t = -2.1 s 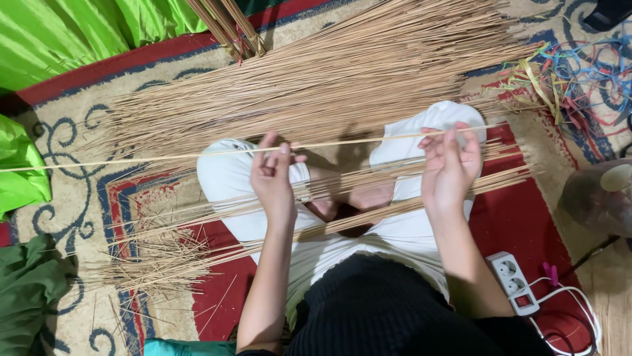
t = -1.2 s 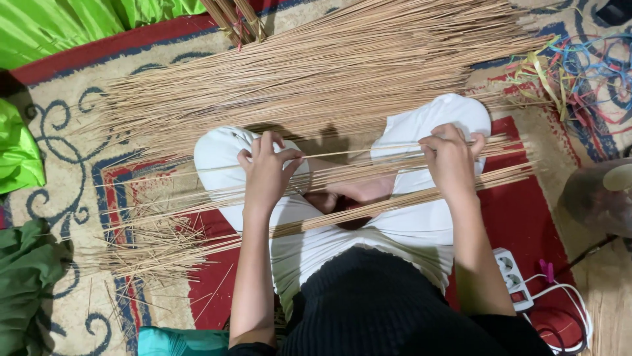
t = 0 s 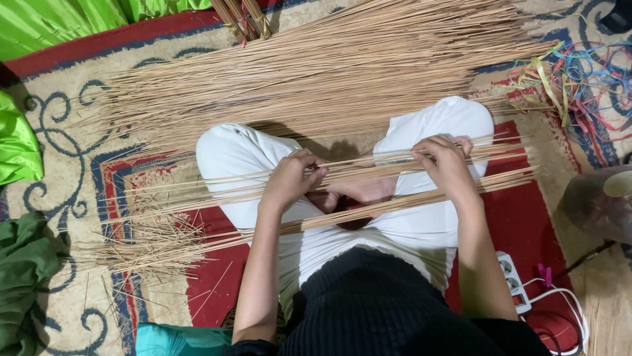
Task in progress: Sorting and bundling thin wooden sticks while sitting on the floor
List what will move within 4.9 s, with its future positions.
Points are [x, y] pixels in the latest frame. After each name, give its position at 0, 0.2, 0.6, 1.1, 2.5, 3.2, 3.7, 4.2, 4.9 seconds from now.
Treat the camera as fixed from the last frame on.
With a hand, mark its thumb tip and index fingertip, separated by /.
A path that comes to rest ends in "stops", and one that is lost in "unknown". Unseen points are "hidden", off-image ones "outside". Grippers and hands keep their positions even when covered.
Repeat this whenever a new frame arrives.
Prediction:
left hand: [324, 174]/[323, 169] [324, 178]/[324, 168] [321, 168]/[321, 167] [322, 172]/[321, 172] [324, 179]/[317, 174] [316, 176]/[314, 170] [317, 175]/[315, 169] [323, 192]/[315, 178] [320, 180]/[311, 172]
right hand: [414, 155]/[413, 152] [417, 153]/[414, 148] [416, 162]/[414, 152] [421, 158]/[420, 153] [425, 161]/[424, 151] [417, 169]/[419, 157] [418, 160]/[419, 154] [415, 168]/[417, 162] [418, 166]/[417, 159]

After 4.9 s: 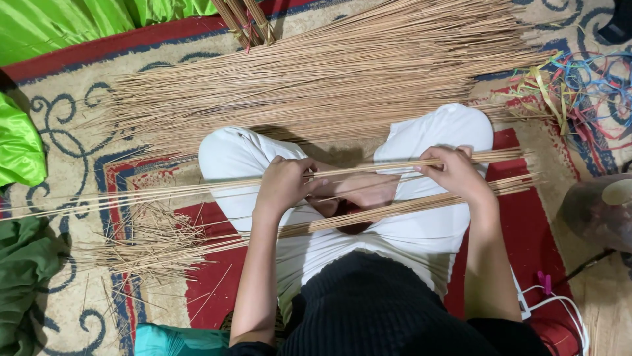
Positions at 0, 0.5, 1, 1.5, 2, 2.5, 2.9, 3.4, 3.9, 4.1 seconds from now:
bundle of thin wooden sticks: [355, 169] [356, 171] [355, 179] [358, 198] [358, 195] [356, 188] [354, 193] stops
left hand: [322, 183]/[313, 176] [323, 188]/[315, 182] [321, 197]/[320, 188] [334, 227]/[325, 215] [335, 223]/[330, 209] [334, 205]/[323, 196] [334, 218]/[327, 209] [323, 213]/[310, 206] [324, 210]/[319, 206] [328, 212]/[316, 205]
right hand: [419, 171]/[419, 164] [417, 171]/[422, 163] [417, 181]/[422, 169] [417, 205]/[416, 200] [417, 200]/[414, 191] [413, 204]/[410, 193] [411, 198]/[408, 187] [405, 207]/[408, 196] [408, 200]/[408, 190] [409, 196]/[411, 186]

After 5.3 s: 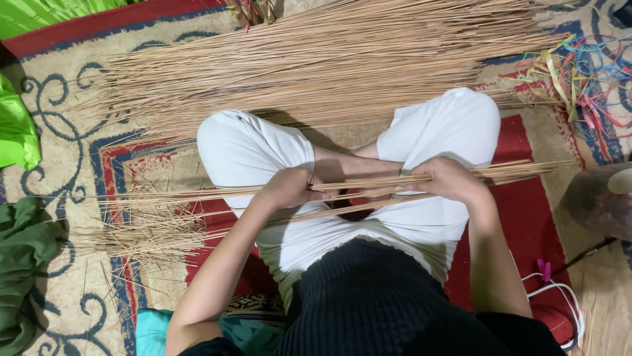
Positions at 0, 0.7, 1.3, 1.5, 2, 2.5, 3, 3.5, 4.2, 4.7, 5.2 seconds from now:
bundle of thin wooden sticks: [355, 183] [355, 183] [355, 183] [356, 189] [357, 184] [355, 182] [357, 191] [357, 189] [359, 188] [359, 192] [361, 197]
left hand: [326, 200]/[324, 198] [330, 205]/[321, 197] [332, 212]/[316, 197] [330, 208]/[322, 198] [334, 216]/[333, 208] [330, 196]/[322, 191] [336, 223]/[332, 216] [324, 215]/[325, 209] [336, 223]/[337, 206] [331, 215]/[328, 207] [333, 216]/[336, 212]
right hand: [411, 191]/[408, 184] [406, 193]/[408, 179] [408, 191]/[411, 183] [409, 198]/[412, 186] [417, 180]/[420, 171] [416, 190]/[416, 178] [416, 190]/[412, 180] [407, 197]/[408, 184] [416, 191]/[420, 182] [413, 193]/[413, 179] [414, 213]/[414, 186]

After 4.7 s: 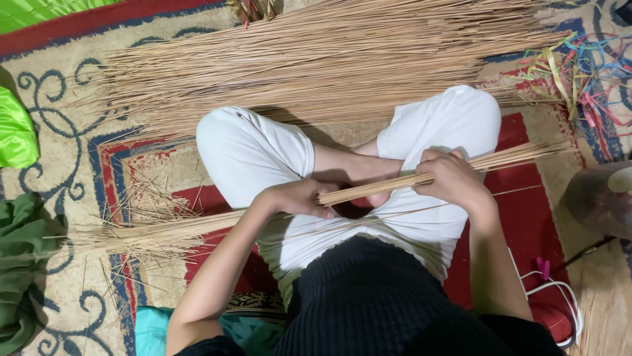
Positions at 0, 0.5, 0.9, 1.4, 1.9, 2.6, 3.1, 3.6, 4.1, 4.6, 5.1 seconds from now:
bundle of thin wooden sticks: [360, 191] [362, 196] [347, 160] [337, 123] [352, 23] [356, 30] [379, 30] [296, 51] [352, 114] [359, 173] [354, 203]
left hand: [332, 214]/[329, 205] [334, 215]/[337, 210] [298, 170]/[307, 167] [293, 126]/[288, 117] outside outside outside outside/[217, 41] [303, 159]/[297, 155] [319, 188]/[323, 181] [339, 210]/[334, 199]
right hand: [414, 191]/[414, 177] [416, 212]/[415, 185] [428, 153]/[431, 150] [400, 123]/[408, 124] [332, 60]/[354, 87] [334, 107]/[343, 113] [341, 112]/[352, 119] [375, 87]/[397, 100] [441, 105]/[445, 117] [435, 167]/[437, 159] [428, 202]/[423, 195]

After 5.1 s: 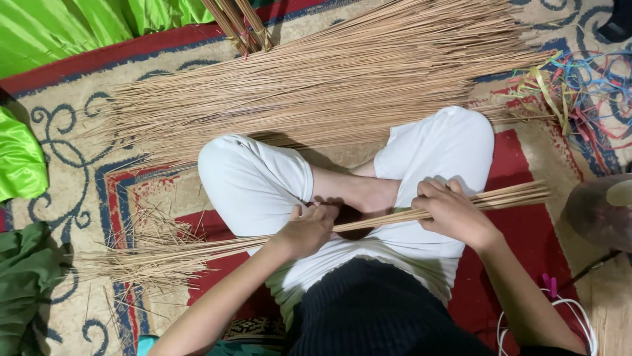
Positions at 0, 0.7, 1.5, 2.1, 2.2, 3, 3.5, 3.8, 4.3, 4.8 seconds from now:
bundle of thin wooden sticks: [351, 225] [353, 243] stops
single thin wooden stick: hidden hidden hidden [372, 93] [380, 98] [294, 154] [281, 163] [278, 167] stops
left hand: [337, 233]/[332, 221] [331, 244]/[331, 227] [319, 125]/[314, 110] [309, 102]/[303, 97] [308, 109]/[298, 113] [320, 152]/[316, 144] [327, 161]/[324, 151] [333, 167]/[331, 159] stops
right hand: [425, 222]/[420, 215] [416, 229]/[409, 211] [393, 108]/[392, 112] [440, 85]/[446, 85] [470, 87]/[485, 97] [430, 147]/[421, 142] [443, 152]/[428, 148] [440, 161]/[420, 155] [440, 162]/[418, 158] [429, 162]/[419, 152]

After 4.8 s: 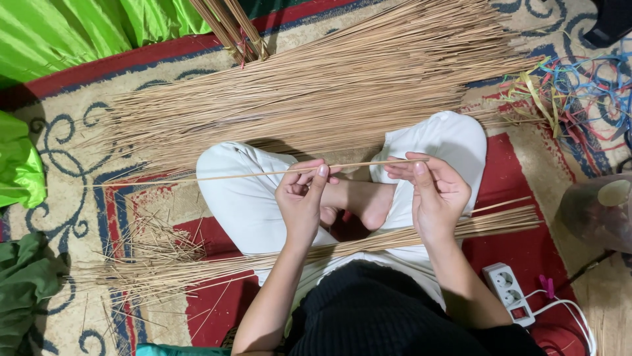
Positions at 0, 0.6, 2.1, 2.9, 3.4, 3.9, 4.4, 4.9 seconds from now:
single thin wooden stick: [276, 172] [279, 172] [315, 172] [385, 163] [389, 167] [395, 164] [393, 176] [414, 171]
left hand: [326, 167]/[324, 158] [329, 169]/[328, 157] [327, 167]/[340, 177] [319, 161]/[333, 171] [335, 167]/[345, 173] [325, 161]/[338, 166] [347, 173]/[360, 176] [351, 174]/[362, 172]
right hand: [418, 164]/[408, 154] [433, 158]/[414, 150] [420, 159]/[398, 164] [418, 154]/[400, 158] [419, 156]/[404, 162] [439, 154]/[426, 156] [431, 163]/[415, 169] [479, 156]/[464, 162]

